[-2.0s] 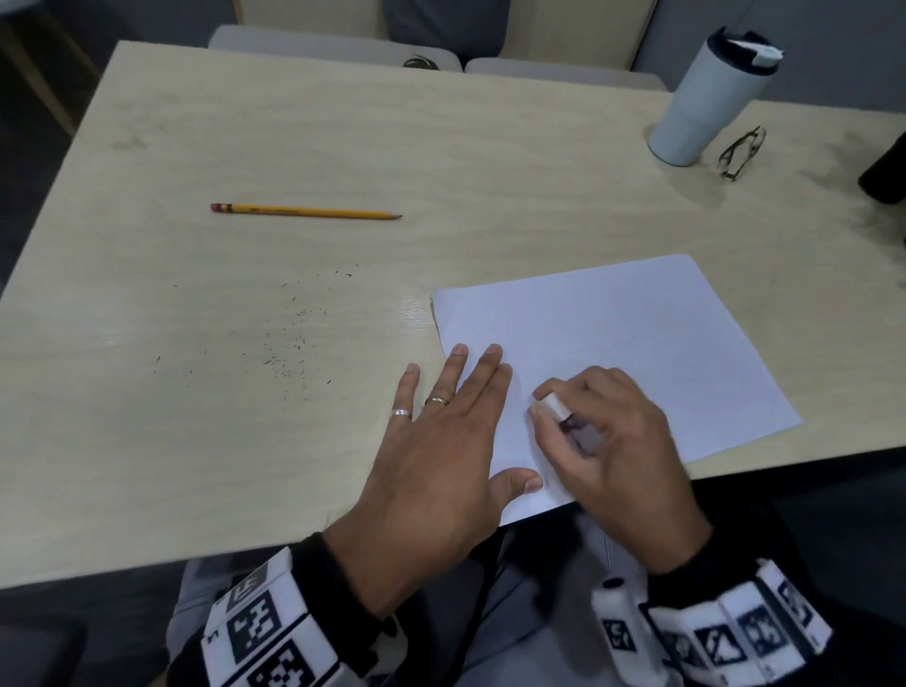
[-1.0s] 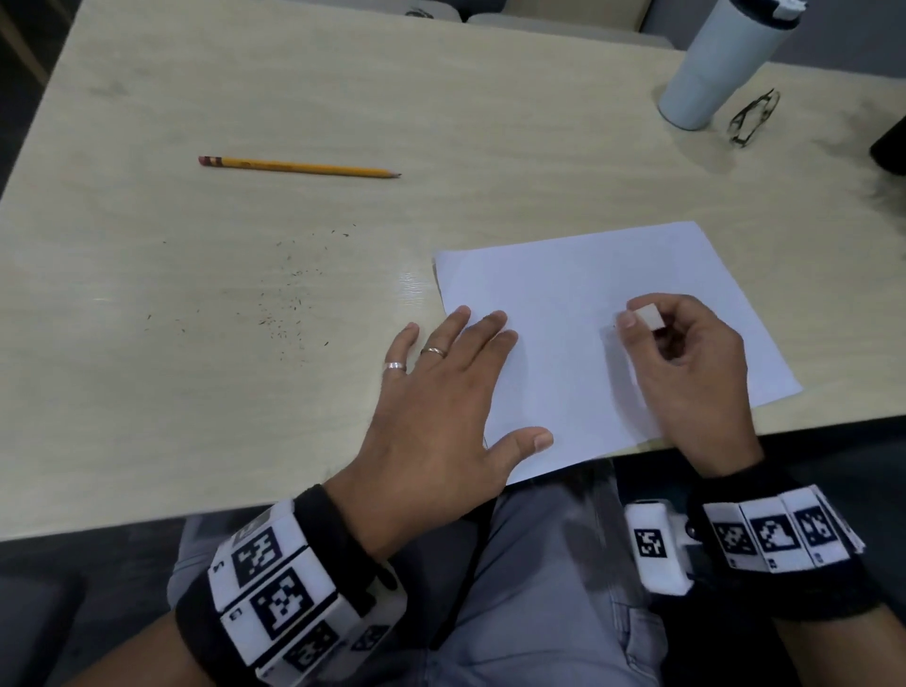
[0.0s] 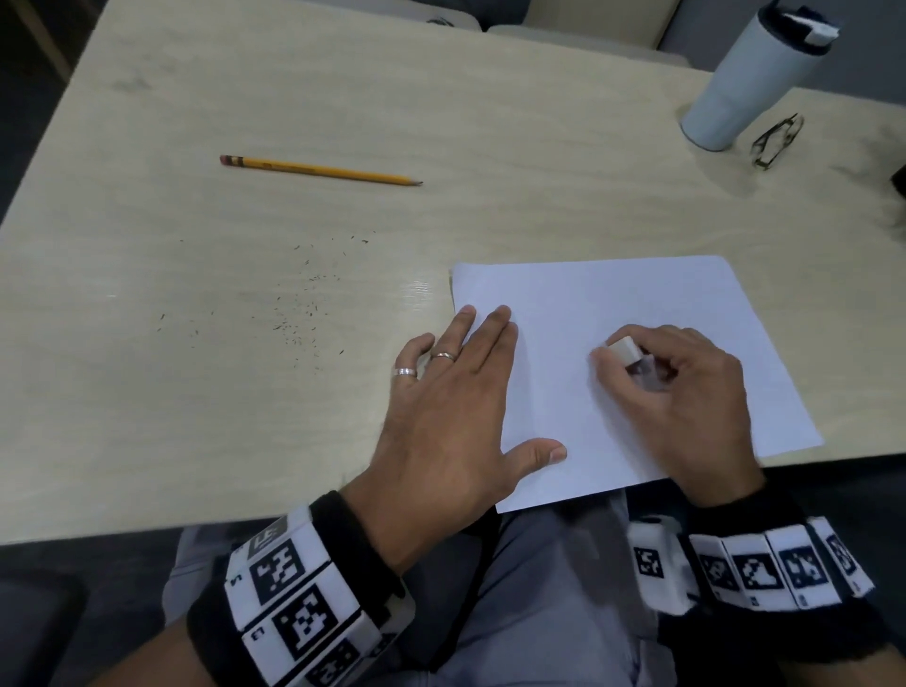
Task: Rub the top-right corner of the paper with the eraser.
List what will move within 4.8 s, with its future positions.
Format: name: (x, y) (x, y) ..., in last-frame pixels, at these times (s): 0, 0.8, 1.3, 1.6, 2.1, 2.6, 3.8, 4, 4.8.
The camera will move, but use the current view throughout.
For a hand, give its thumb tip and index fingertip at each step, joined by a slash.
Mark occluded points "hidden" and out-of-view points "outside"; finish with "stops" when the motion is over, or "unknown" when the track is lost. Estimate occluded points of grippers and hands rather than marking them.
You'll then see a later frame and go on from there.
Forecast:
white eraser: (626, 351) (585, 367) (643, 338) (644, 334) (642, 330) (748, 322) (732, 327) (722, 326) (575, 331)
white sheet of paper: (627, 364) (634, 368) (634, 368) (634, 368) (634, 368) (634, 368) (651, 367) (651, 367) (627, 385)
left hand: (572, 433)/(512, 308) (571, 434)/(512, 308) (573, 432)/(516, 305) (574, 433)/(513, 307) (574, 442)/(511, 307) (723, 487)/(722, 393) (566, 455)/(508, 343) (549, 417)/(489, 305) (549, 436)/(494, 358)
right hand: (605, 355)/(613, 371) (566, 372)/(573, 383) (625, 339)/(630, 354) (625, 334)/(630, 355) (620, 332)/(619, 340) (729, 304)/(719, 321) (715, 307)/(707, 321) (707, 308)/(694, 316) (565, 340)/(567, 334)

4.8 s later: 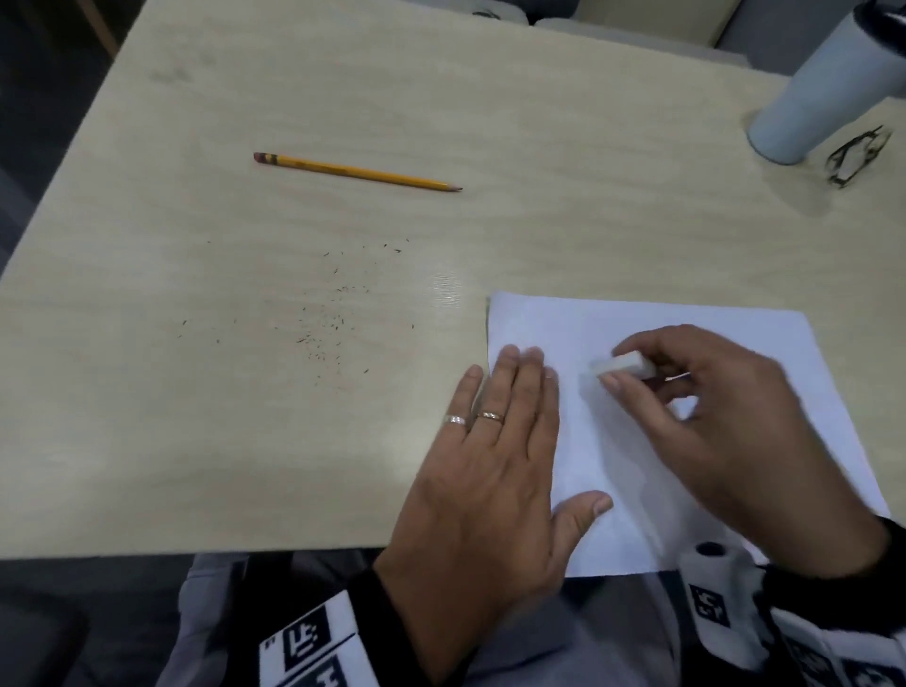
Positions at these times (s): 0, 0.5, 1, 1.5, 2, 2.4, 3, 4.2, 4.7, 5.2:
white eraser: (624, 367) (592, 375) (599, 370) (629, 359) (616, 352) (609, 360) (641, 367) (641, 380) (684, 368) (656, 388)
left hand: (586, 480)/(529, 386) (582, 480)/(530, 371) (582, 481)/(522, 365) (589, 479)/(524, 364) (590, 480)/(526, 363) (590, 479)/(527, 361) stops
right hand: (612, 376)/(614, 369) (579, 382)/(579, 389) (580, 383)/(583, 385) (613, 368)/(612, 386) (597, 366)/(595, 376) (593, 370)/(593, 384) (624, 380)/(623, 398) (625, 391)/(630, 413) (676, 374)/(678, 397) (642, 399)/(647, 420)

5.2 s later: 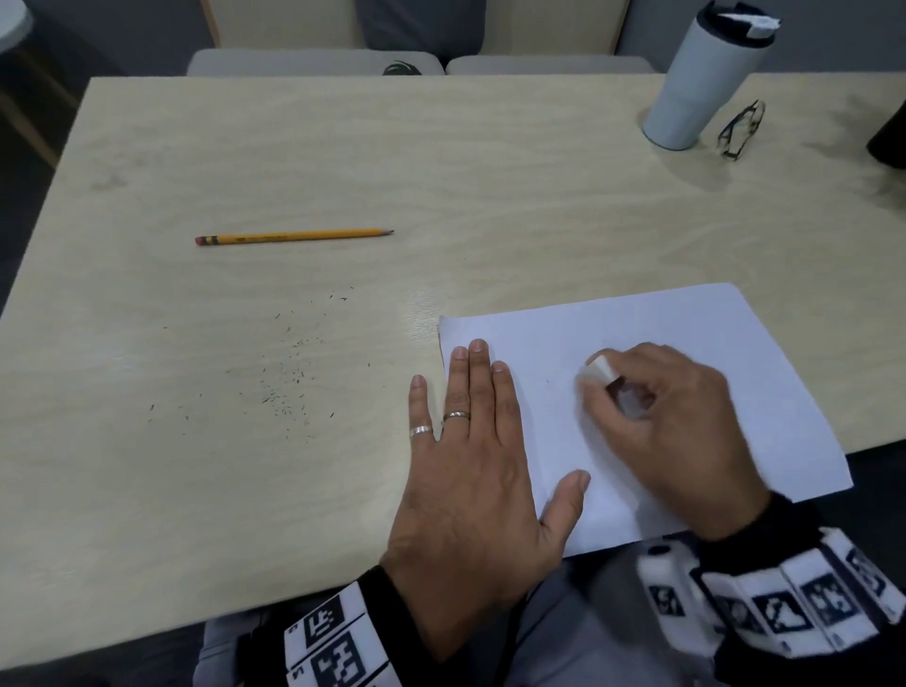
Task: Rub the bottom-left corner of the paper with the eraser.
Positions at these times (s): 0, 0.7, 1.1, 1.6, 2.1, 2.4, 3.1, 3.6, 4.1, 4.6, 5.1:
white eraser: (600, 373) (613, 368) (577, 408) (621, 381) (627, 384) (631, 388) (590, 418) (635, 396) (609, 418) (594, 431) (642, 413)
left hand: (566, 468)/(487, 374) (568, 465)/(488, 370) (569, 466)/(490, 368) (573, 464)/(491, 366) (573, 467)/(491, 370) (574, 465)/(493, 367) (572, 464)/(488, 365) (575, 464)/(490, 365) (579, 466)/(489, 365) (580, 470)/(489, 364) (589, 476)/(493, 365)
right hand: (591, 386)/(598, 403) (605, 377)/(612, 393) (568, 416)/(569, 431) (608, 394)/(616, 413) (613, 400)/(622, 420) (617, 401)/(627, 420) (584, 427)/(592, 452) (622, 407)/(623, 423) (600, 431)/(605, 453) (585, 447)/(593, 475) (630, 426)/(640, 452)

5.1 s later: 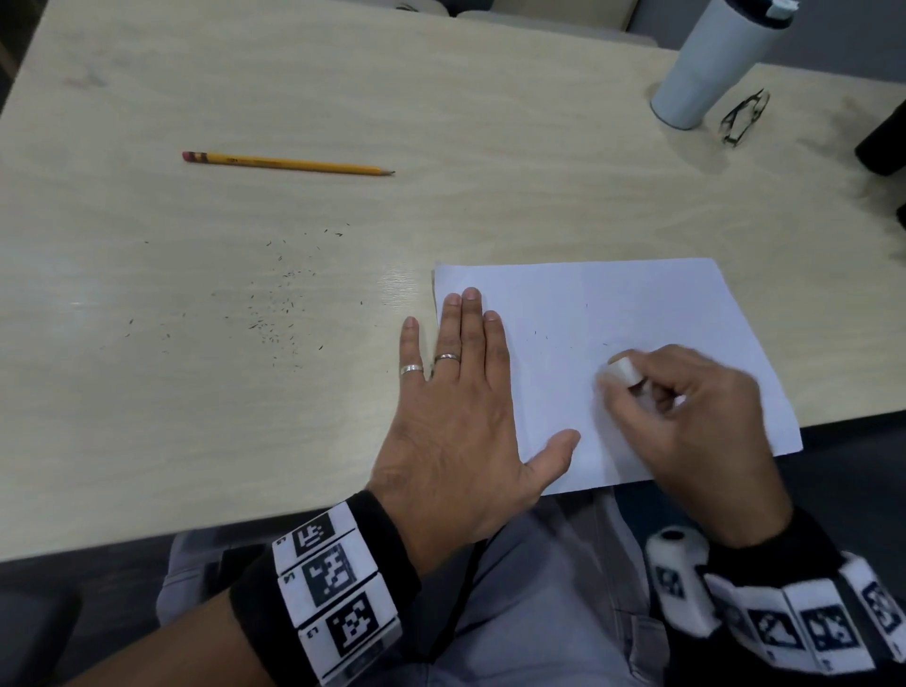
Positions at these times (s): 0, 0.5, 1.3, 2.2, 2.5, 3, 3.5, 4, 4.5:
white eraser: (623, 373) (643, 374) (633, 388) (690, 327) (692, 327) (688, 324) (686, 325) (686, 324) (752, 326)
white sheet of paper: (610, 363) (610, 363) (610, 363) (610, 363) (610, 363) (612, 365) (624, 364) (629, 364) (611, 364)
left hand: (568, 426)/(485, 315) (568, 429)/(483, 319) (568, 428)/(483, 317) (577, 376)/(476, 292) (588, 427)/(527, 317) (654, 422)/(627, 324) (594, 419)/(564, 322) (500, 426)/(441, 318) (551, 441)/(518, 354)
right hand: (610, 384)/(618, 408) (628, 385)/(633, 404) (615, 403)/(619, 423) (673, 323)/(669, 332) (675, 320)/(670, 331) (672, 318)/(669, 330) (669, 321)/(671, 338) (670, 319)/(667, 328) (738, 320)/(728, 316)

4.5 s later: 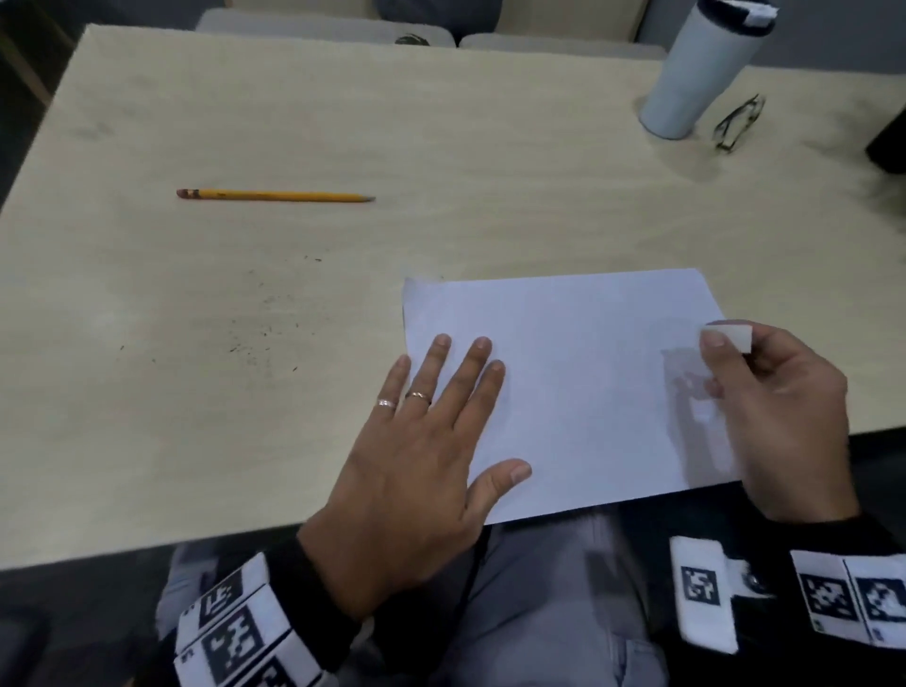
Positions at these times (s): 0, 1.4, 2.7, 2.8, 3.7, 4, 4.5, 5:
white eraser: (732, 339) (639, 408) (584, 431) (605, 418) (604, 405) (606, 398) (565, 419) (593, 386)
white sheet of paper: (586, 380) (558, 372) stops
left hand: (518, 459)/(491, 371) (511, 398)/(490, 325) stops
right hand: (716, 332)/(708, 328) (621, 414)/(640, 431) (561, 435)/(596, 454) (580, 423)/(614, 442) (577, 414)/(611, 433) (575, 408)/(610, 429) (548, 423)/(560, 416) (574, 389)/(581, 400)

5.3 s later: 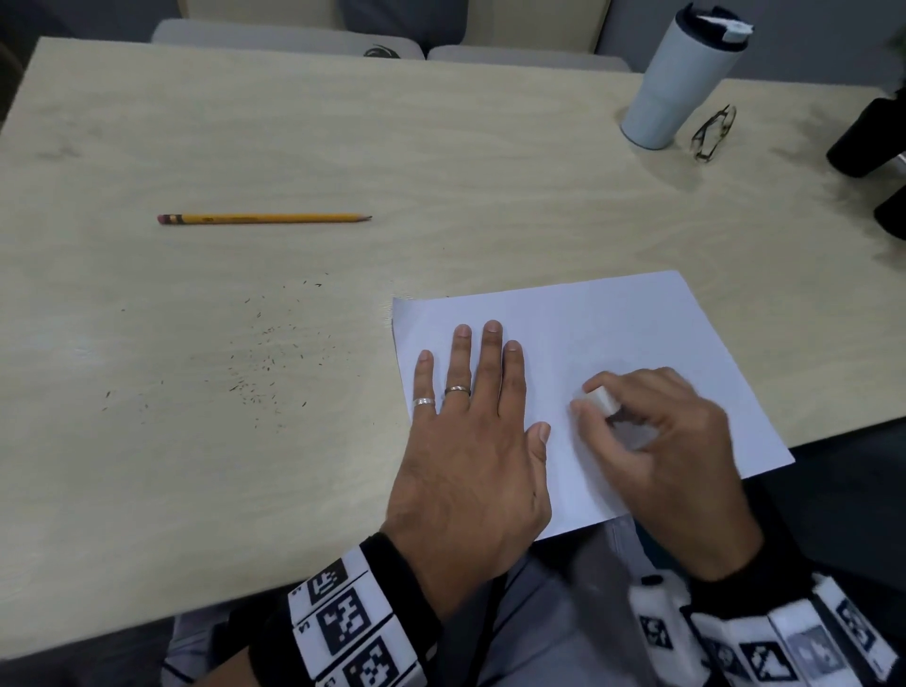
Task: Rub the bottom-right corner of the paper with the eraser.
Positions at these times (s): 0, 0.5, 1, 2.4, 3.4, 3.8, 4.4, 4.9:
white eraser: (602, 402) (637, 382) (688, 346) (616, 361) (588, 369) (588, 364) (585, 352) (581, 344)
left hand: (534, 421)/(505, 343) (533, 421)/(505, 346) (535, 426)/(508, 354) (572, 438)/(505, 343) (579, 443)/(508, 343) stops
right hand: (585, 407)/(587, 408) (620, 389)/(625, 394) (670, 349)/(669, 344) (598, 364)/(602, 379) (571, 376)/(570, 378) (573, 374)/(576, 365) (571, 356)/(573, 366) (566, 350)/(564, 357)

